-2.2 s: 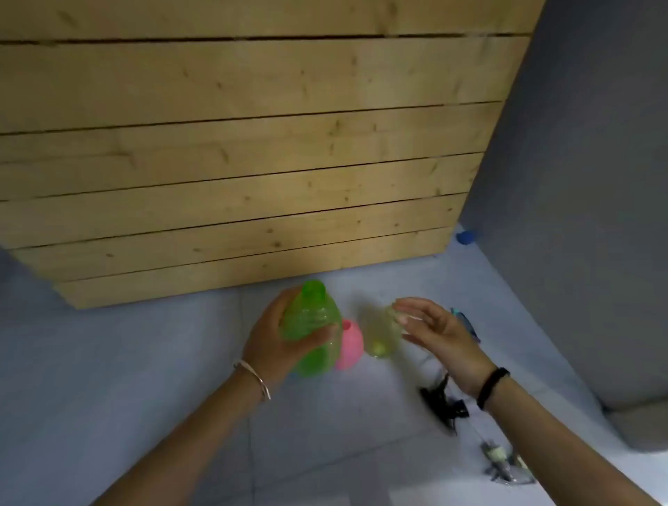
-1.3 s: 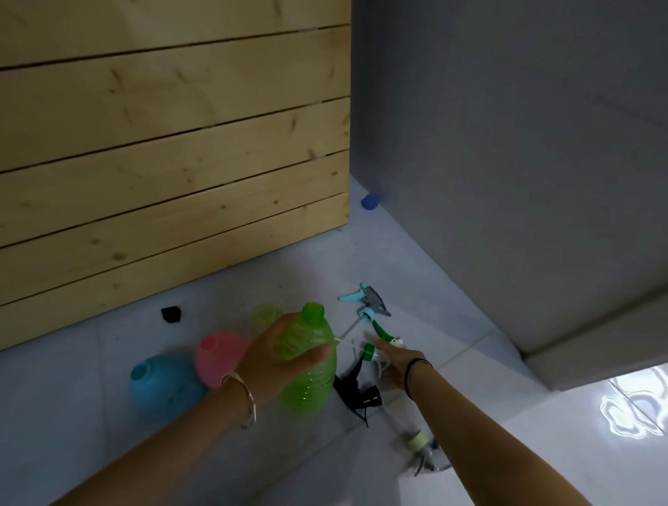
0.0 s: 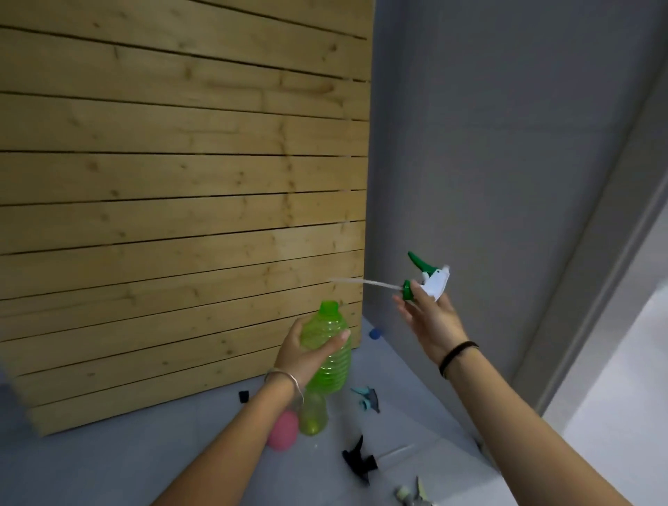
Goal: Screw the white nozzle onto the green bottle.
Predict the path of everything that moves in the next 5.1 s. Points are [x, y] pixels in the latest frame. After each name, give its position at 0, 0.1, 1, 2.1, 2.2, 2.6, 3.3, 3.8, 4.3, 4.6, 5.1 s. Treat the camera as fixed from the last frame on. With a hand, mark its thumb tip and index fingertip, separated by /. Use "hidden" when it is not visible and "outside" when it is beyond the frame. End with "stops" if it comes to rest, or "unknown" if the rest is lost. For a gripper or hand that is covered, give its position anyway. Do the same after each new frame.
green ribbed bottle: [327, 349] [322, 356] [334, 378] [336, 345] [332, 342] [324, 341] [329, 332] [328, 330] [330, 338] [332, 333] [338, 338]
white spray nozzle with green trigger: [430, 282] [431, 281] [361, 303] [392, 289] [389, 286] [380, 288] [387, 291] [393, 290] [390, 295] [396, 294] [398, 296]
left hand: [350, 334]/[328, 320] [346, 342]/[323, 327] [362, 370]/[346, 346] [337, 325]/[331, 330] [327, 317]/[331, 334] [309, 302]/[323, 334] [305, 301]/[311, 312] [318, 317]/[310, 313] [324, 316]/[326, 318] [335, 330]/[329, 318] [323, 310]/[318, 310]
right hand: [411, 284]/[414, 276] [413, 285]/[413, 278] [351, 334]/[350, 326] [369, 316]/[368, 309] [365, 312]/[366, 301] [359, 314]/[360, 311] [363, 308]/[359, 308] [368, 306]/[365, 304] [368, 315]/[364, 314] [372, 306]/[368, 304] [374, 307]/[375, 303]

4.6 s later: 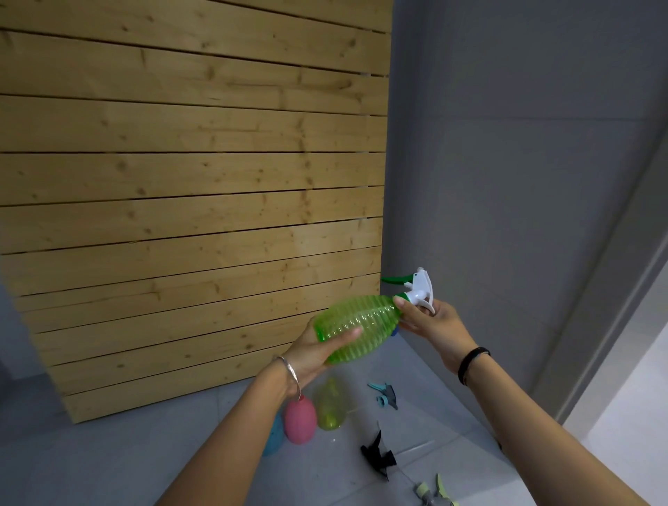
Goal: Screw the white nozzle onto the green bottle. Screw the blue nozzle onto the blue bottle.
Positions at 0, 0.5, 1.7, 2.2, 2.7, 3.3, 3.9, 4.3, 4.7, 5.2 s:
green ribbed bottle: [356, 327] [360, 332] [351, 326] [292, 335] [229, 380] [235, 437] [234, 442] [233, 443] [227, 435] [227, 435]
white spray nozzle with green trigger: [419, 289] [421, 291] [400, 271] [292, 277] [216, 337] [227, 401] [227, 408] [226, 413] [224, 407] [224, 407]
blue bottle: [274, 435] [274, 435] [274, 435] [274, 435] [274, 435] [274, 435] [273, 436] [271, 433] [301, 379] [339, 378]
left hand: [360, 323]/[351, 313] [347, 304]/[340, 305] [321, 301]/[352, 326] [258, 285]/[266, 292] [220, 332]/[229, 336] [228, 398]/[234, 396] [226, 405]/[234, 404] [224, 400]/[216, 399] [300, 363]/[292, 337] [351, 367]/[343, 353]
right hand: [395, 301]/[390, 299] [397, 302]/[396, 298] [382, 291]/[376, 284] [283, 308]/[283, 294] [232, 365]/[221, 343] [263, 414]/[262, 402] [262, 416]/[261, 407] [263, 409]/[263, 400] [309, 348]/[307, 348] [385, 374]/[387, 384]

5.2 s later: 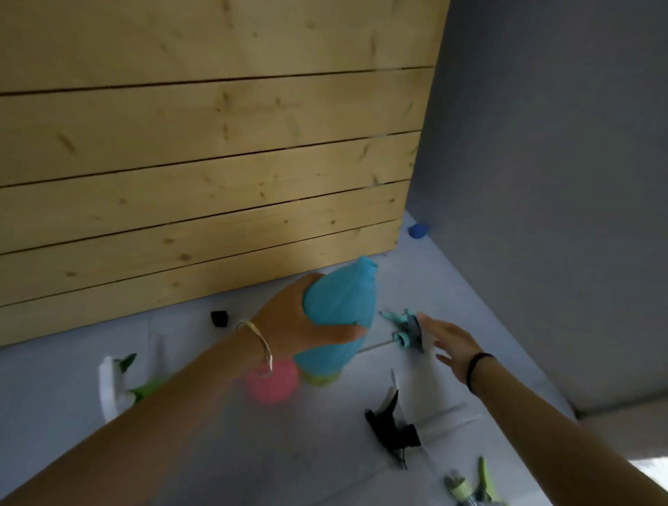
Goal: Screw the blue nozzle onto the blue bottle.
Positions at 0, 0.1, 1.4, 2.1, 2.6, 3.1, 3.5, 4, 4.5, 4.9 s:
blue bottle: [336, 317] [330, 319] [325, 252] [308, 378] [339, 397] [311, 265] [368, 255] [383, 277] [371, 275] [379, 253]
blue and grey spray nozzle: [408, 330] [407, 329] [585, 80] hidden hidden hidden hidden hidden hidden hidden
left hand: [361, 334]/[344, 290] [356, 333]/[341, 289] [405, 288]/[336, 187] unknown
right hand: [416, 315]/[416, 327] [411, 323]/[415, 345] [585, 102]/[647, 56] unknown

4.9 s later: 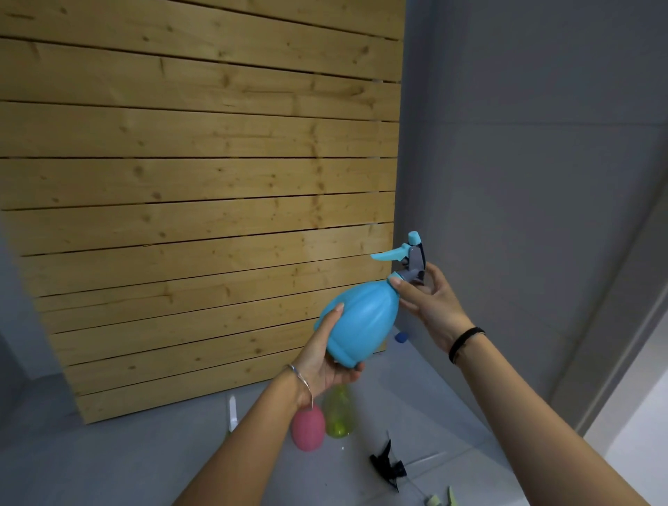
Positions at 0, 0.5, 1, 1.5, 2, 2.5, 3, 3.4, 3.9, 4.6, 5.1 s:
blue bottle: [360, 322] [366, 321] [365, 310] [373, 320] [371, 319] [366, 312] [375, 314] [368, 311] [350, 317] [293, 310] [276, 372]
blue and grey spray nozzle: [411, 259] [415, 254] [422, 253] [419, 243] [414, 245] [419, 250] [421, 247] [427, 261] [402, 261] [338, 259] [287, 326]
left hand: [347, 308]/[366, 327] [368, 318]/[375, 330] [374, 315]/[344, 296] [350, 303]/[396, 340] [350, 301]/[383, 334] [371, 320]/[367, 308] [356, 299]/[368, 308] [366, 315]/[356, 298] [324, 295]/[349, 311] [270, 294]/[288, 302] [232, 364]/[227, 364]
right hand: [391, 279]/[401, 263] [396, 274]/[389, 275] [398, 267]/[395, 281] [409, 262]/[390, 261] [401, 268]/[390, 269] [399, 269]/[394, 273] [401, 266]/[396, 269] [399, 272]/[407, 279] [377, 274]/[370, 268] [322, 275]/[315, 269] [281, 333]/[274, 340]

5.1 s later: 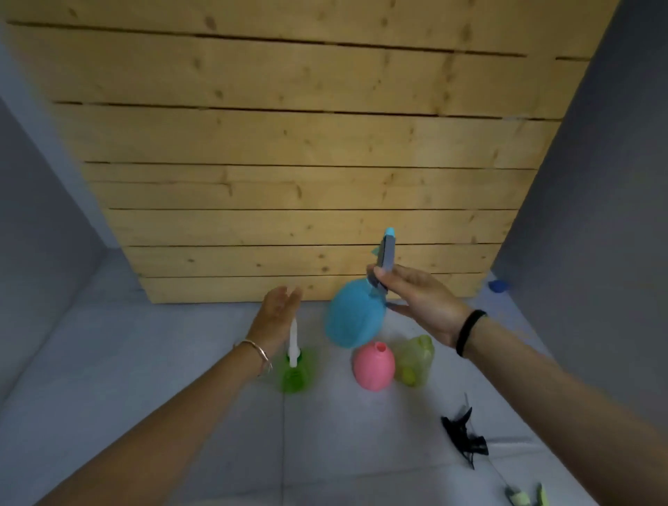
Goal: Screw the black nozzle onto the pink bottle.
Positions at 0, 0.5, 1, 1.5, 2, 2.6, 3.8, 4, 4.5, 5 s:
blue bottle: [355, 313] [336, 363] [334, 368] stops
blue and grey spray nozzle: [386, 259] [341, 327] [335, 332] stops
pink bottle: [374, 365] [374, 365] [374, 365] [374, 365] [374, 368] [444, 386] [439, 388] [464, 355] [483, 341] [479, 348]
black spray nozzle: [463, 437] [463, 437] [463, 437] [463, 437] [463, 437] [463, 437] [520, 391] [582, 343] outside outside
left hand: [298, 290]/[292, 285] [299, 341]/[291, 341] [300, 342]/[301, 356] [294, 328]/[285, 326] [316, 293]/[302, 281] [459, 421]/[447, 358] [471, 419]/[443, 367] [502, 398]/[471, 336] [535, 407]/[487, 312] [535, 424]/[484, 317]
right hand: [375, 268]/[362, 275] [336, 342]/[330, 338] [331, 347]/[331, 351] [345, 341]/[346, 327] [378, 356]/[375, 346] [481, 364]/[481, 353] [505, 407]/[518, 414] [562, 349]/[565, 349] outside outside

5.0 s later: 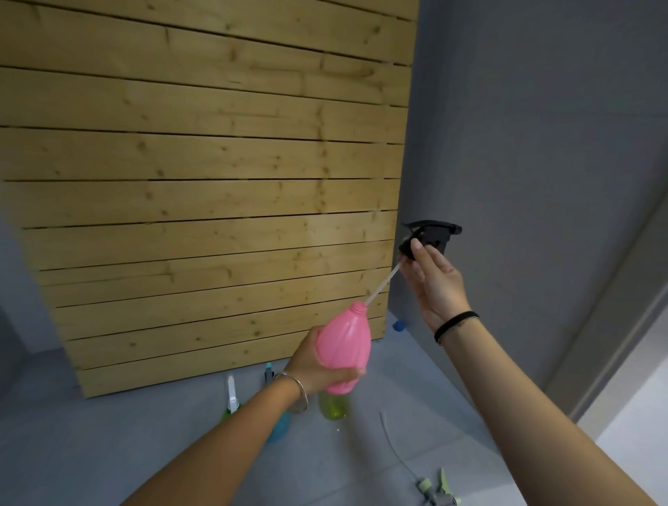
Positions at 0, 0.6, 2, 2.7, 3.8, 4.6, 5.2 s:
pink bottle: [343, 348] [356, 341] [364, 311] [360, 310] [306, 330] [300, 391] [301, 399]
black spray nozzle: [429, 237] [381, 271] [412, 260] [404, 255] [335, 290] [304, 366] [303, 376]
left hand: [361, 374]/[336, 326] [369, 358]/[353, 313] [340, 297]/[354, 316] [347, 296]/[355, 307] [277, 322]/[272, 316] [275, 362]/[268, 362] [272, 363]/[264, 364]
right hand: [413, 243]/[406, 240] [370, 286]/[361, 283] [389, 273]/[396, 270] [385, 265]/[389, 267] [327, 288]/[321, 297] [301, 376]/[299, 375] [301, 387]/[300, 388]

